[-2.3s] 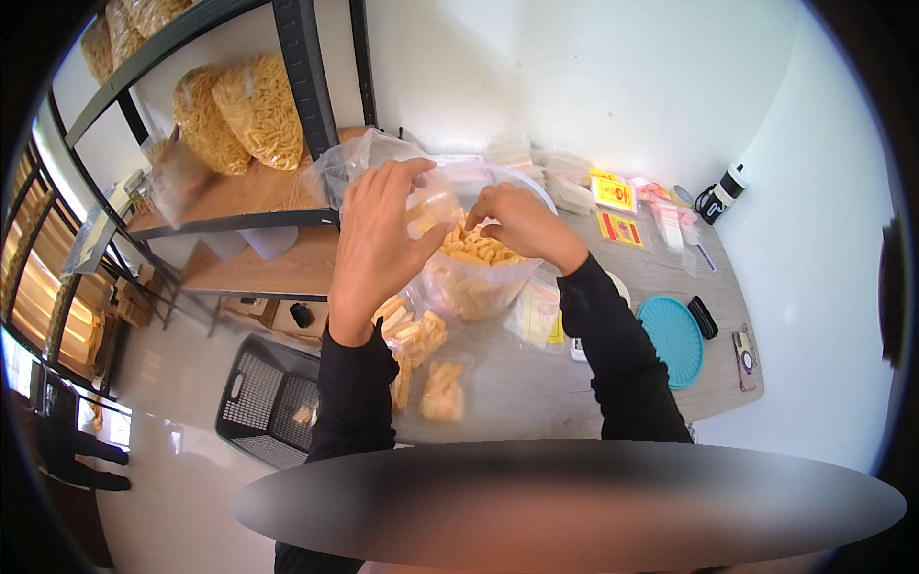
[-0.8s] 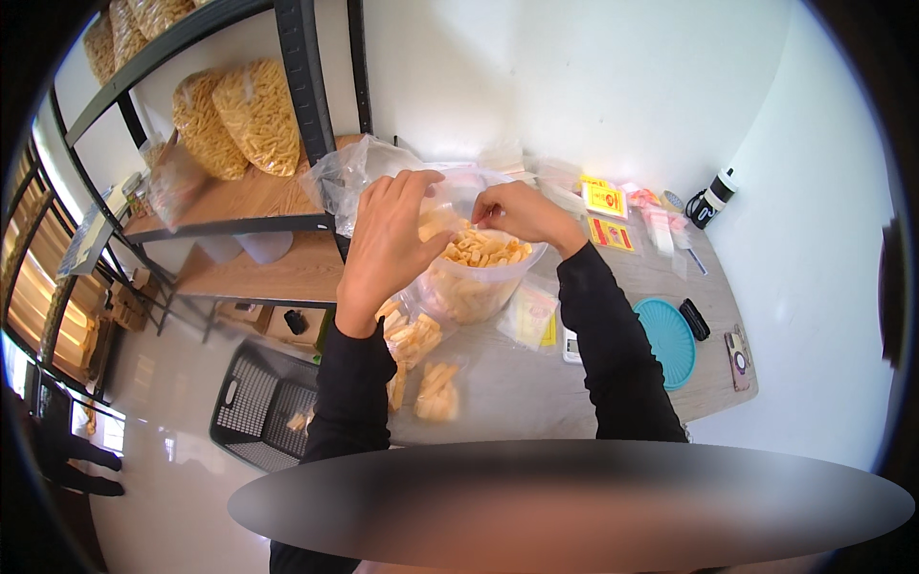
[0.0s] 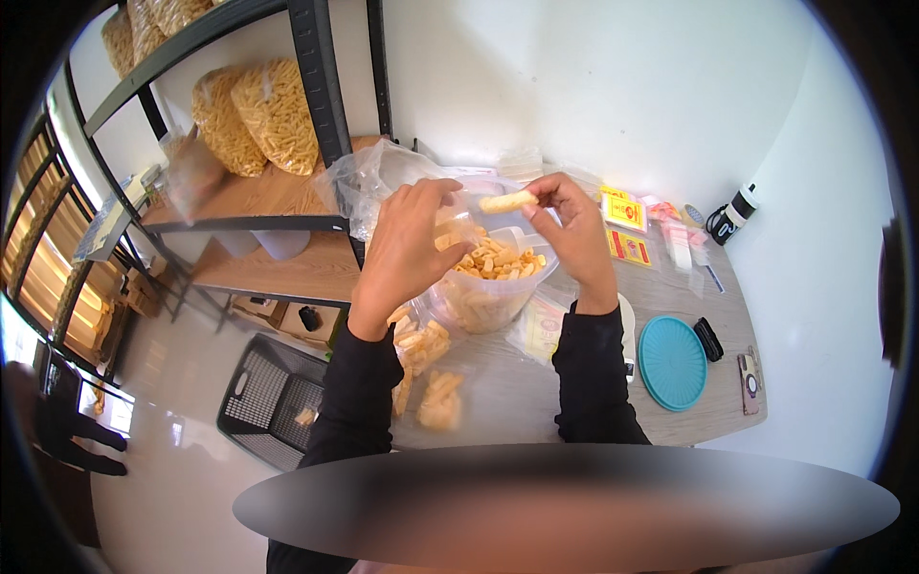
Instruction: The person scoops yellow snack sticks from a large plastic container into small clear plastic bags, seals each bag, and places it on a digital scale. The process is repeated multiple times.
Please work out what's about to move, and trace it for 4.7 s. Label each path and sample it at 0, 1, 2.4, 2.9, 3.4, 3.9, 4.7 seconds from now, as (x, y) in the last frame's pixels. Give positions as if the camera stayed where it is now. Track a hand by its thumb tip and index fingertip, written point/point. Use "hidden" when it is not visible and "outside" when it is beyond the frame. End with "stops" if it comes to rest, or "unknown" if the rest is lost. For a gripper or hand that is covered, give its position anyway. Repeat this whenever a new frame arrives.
small clear zip bag of snack sticks: (454, 234) (469, 240) (438, 257) (436, 250) (434, 248) (434, 253) (390, 242)
yellow snack stick: (507, 202) (485, 224) hidden hidden hidden hidden hidden
left hand: (464, 245)/(457, 189) (488, 259)/(486, 202) (446, 220)/(441, 216) (445, 220)/(439, 211) (432, 218)/(441, 206) (442, 227)/(445, 213) (384, 203)/(386, 189)
right hand: (520, 208)/(524, 194) (499, 232)/(503, 221) (528, 249)/(525, 242) (512, 255)/(516, 247) (510, 248)/(511, 240) (506, 245)/(507, 230) (534, 227)/(531, 227)

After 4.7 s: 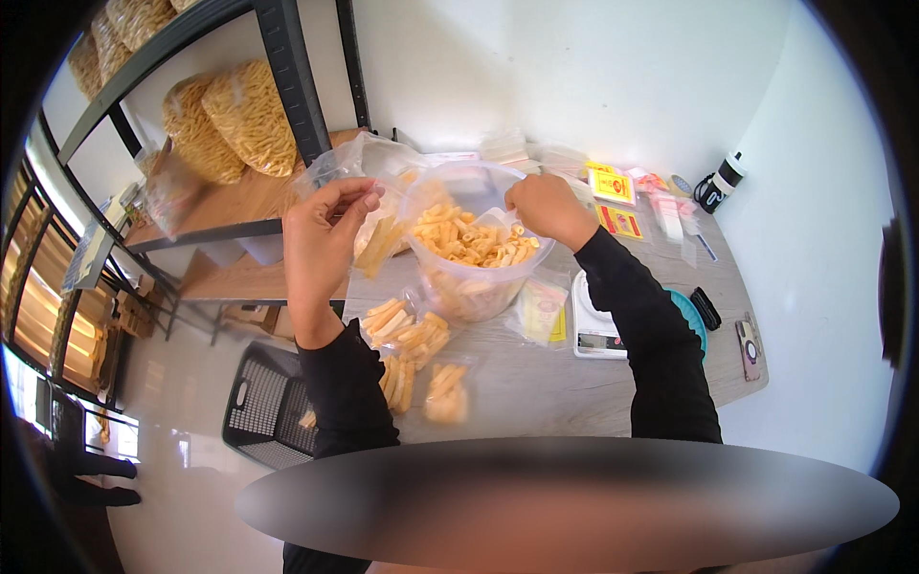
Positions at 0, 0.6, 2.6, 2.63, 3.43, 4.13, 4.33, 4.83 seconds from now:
small clear zip bag of snack sticks: (379, 238) (384, 234) (414, 246) (415, 245) (439, 257) (435, 252) (408, 246) (397, 242)
yellow snack stick: hidden hidden (482, 205) (483, 205) (465, 226) hidden hidden hidden
left hand: (369, 199)/(370, 184) (378, 194)/(377, 181) (412, 213)/(414, 199) (415, 213)/(416, 199) (439, 221)/(444, 211) (437, 210)/(441, 201) (411, 200)/(414, 191) (398, 196)/(397, 185)
right hand: (523, 208)/(520, 209) (510, 207)/(502, 206) (505, 220)/(505, 210) (505, 221)/(505, 209) (491, 223)/(490, 209) (495, 215)/(473, 221) (501, 217)/(496, 211) (490, 224)/(486, 216)

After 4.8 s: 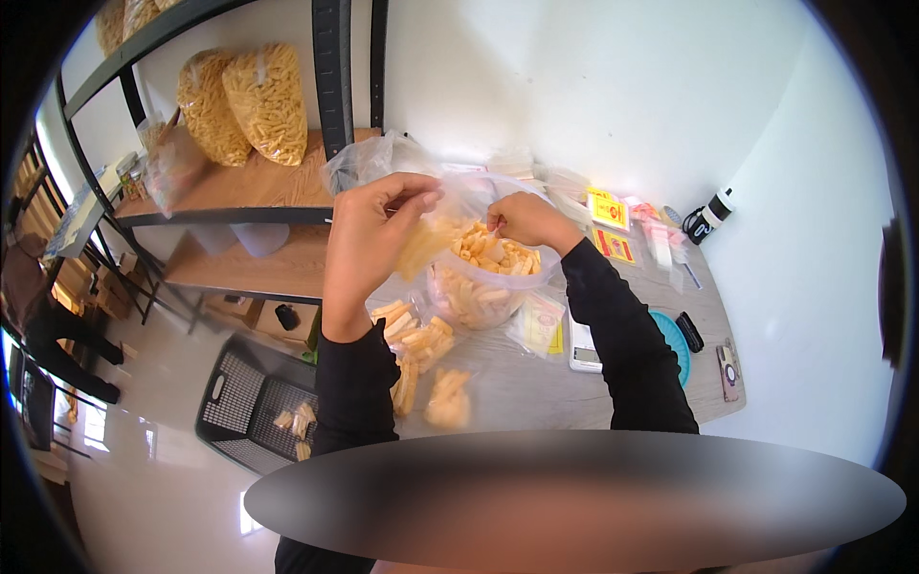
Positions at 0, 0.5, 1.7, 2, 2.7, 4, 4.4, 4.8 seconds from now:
small clear zip bag of snack sticks: (424, 241) (431, 245) (464, 260) (465, 260) (454, 253) (431, 241) (404, 237) (403, 234)
long yellow snack stick: hidden (519, 202) (489, 222) (491, 222) hidden hidden hidden hidden
left hand: (432, 196)/(430, 185) (438, 202)/(440, 193) (473, 220)/(476, 212) (474, 217)/(477, 210) (460, 215)/(462, 208) (438, 198)/(436, 192) (407, 191)/(409, 183) (403, 192)/(406, 184)
right hand: (498, 237)/(494, 229) (549, 203)/(551, 193) (514, 220)/(517, 213) (521, 222)/(523, 214) (518, 225)/(509, 213) (504, 274)/(494, 271) (519, 249)/(510, 235) (512, 243)/(507, 230)

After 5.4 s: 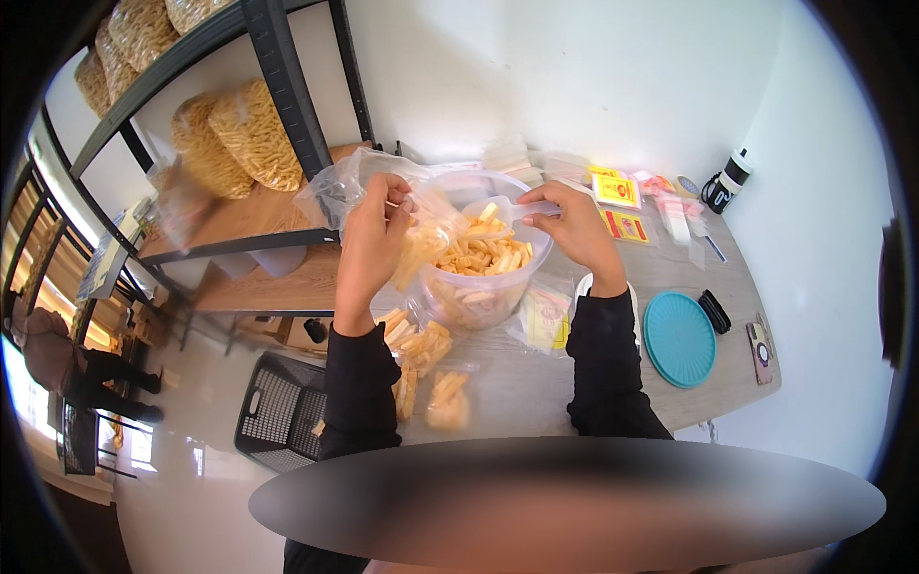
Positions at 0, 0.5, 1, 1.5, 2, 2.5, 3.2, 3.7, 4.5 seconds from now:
small clear zip bag of snack sticks: (424, 238) (441, 230) (445, 233) (448, 236) (453, 241) (458, 238) (435, 222) (442, 222) (457, 225)
translucent plastic scoop: (504, 211) (518, 200) (529, 192) (520, 199) (515, 203) (510, 202) (475, 165) (486, 199) (500, 249)
small bunch of yellow snack sticks: (485, 221) (494, 210) (508, 200) (498, 208) (491, 215) (488, 215) hidden hidden hidden
left hand: (409, 203)/(407, 193) (455, 261)/(433, 210) (444, 253)/(451, 174) (460, 257)/(457, 176) (471, 265)/(467, 185) (485, 263)/(465, 182) (465, 225)/(417, 161) (476, 235)/(423, 154) (471, 264)/(460, 217)
right hand: (527, 220)/(521, 201) (544, 204)/(542, 189) (568, 191)/(570, 174) (560, 194)/(559, 178) (547, 197)/(548, 175) (534, 206)/(539, 163) (510, 157)/(494, 105) (478, 238)/(476, 213) (505, 214)/(503, 204)

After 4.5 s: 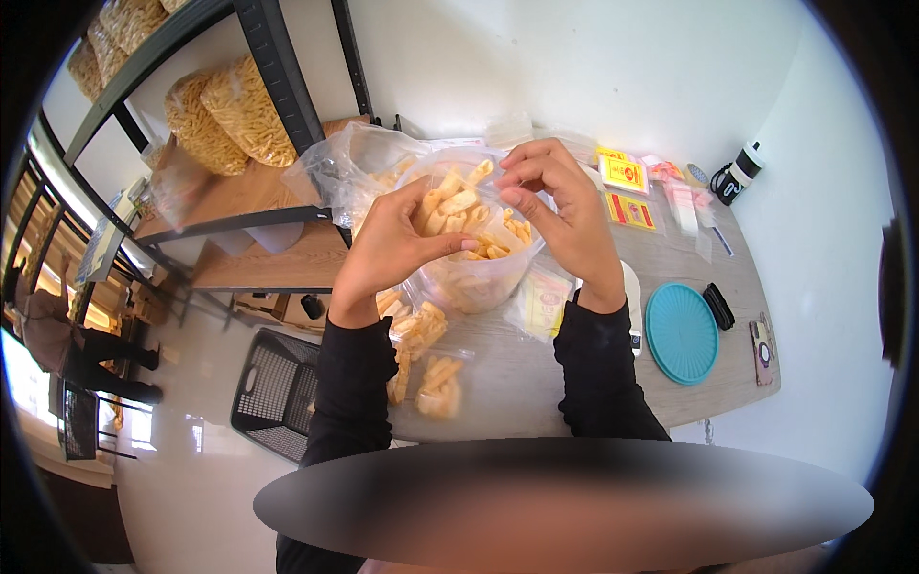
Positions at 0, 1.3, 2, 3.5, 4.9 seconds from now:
small clear zip bag of snack sticks: (452, 205) (466, 226) (462, 226) (467, 226) (469, 236)
left hand: (466, 247)/(457, 196) (475, 267)/(469, 212) (467, 225)/(466, 213) (479, 237)/(474, 211) (485, 234)/(478, 228)
right hand: (504, 194)/(501, 184) (514, 226)/(511, 209) (523, 204)/(509, 191) (512, 218)/(505, 202) (504, 223)/(500, 212)

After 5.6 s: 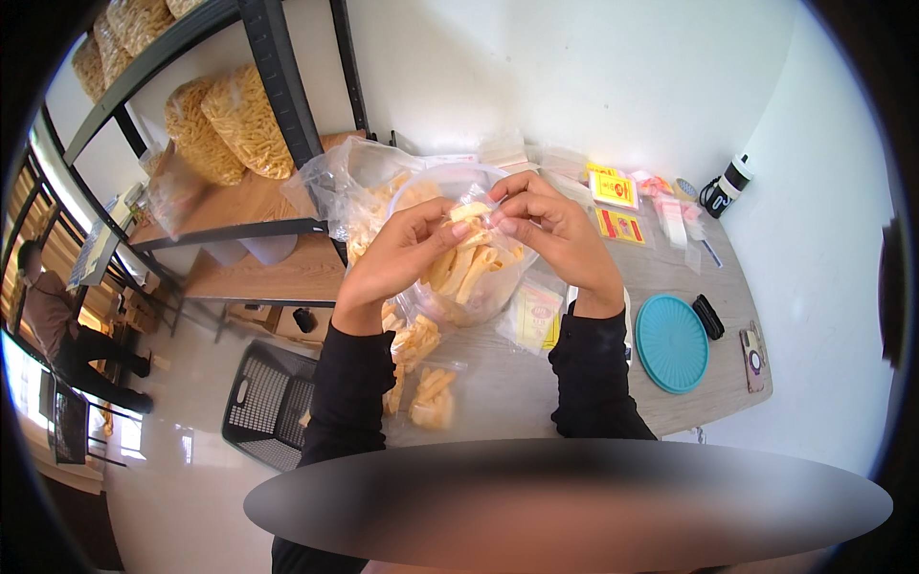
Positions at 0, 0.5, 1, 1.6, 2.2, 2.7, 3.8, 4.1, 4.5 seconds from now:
small clear zip bag of snack sticks: (464, 253) (460, 250) (464, 255) (473, 265) (444, 242) (365, 215) (372, 228) (396, 231) (414, 236)
thin yellow snack stick: hidden hidden hidden hidden hidden hidden (457, 207) (461, 149) (468, 156)
left hand: (464, 224)/(476, 223) (459, 214)/(465, 227) (465, 216)/(472, 226) (476, 235)/(487, 218) (432, 190)/(459, 199) (366, 178)/(374, 162) (395, 215)/(386, 182) (424, 227)/(418, 193) (437, 233)/(432, 198)
right hand: (502, 223)/(493, 226) (507, 232)/(496, 229) (493, 254)/(501, 236) (498, 230)/(494, 218) (504, 209)/(500, 195) (499, 246)/(497, 229) (466, 196)/(463, 194) (483, 141)/(480, 138) (491, 147)/(486, 143)

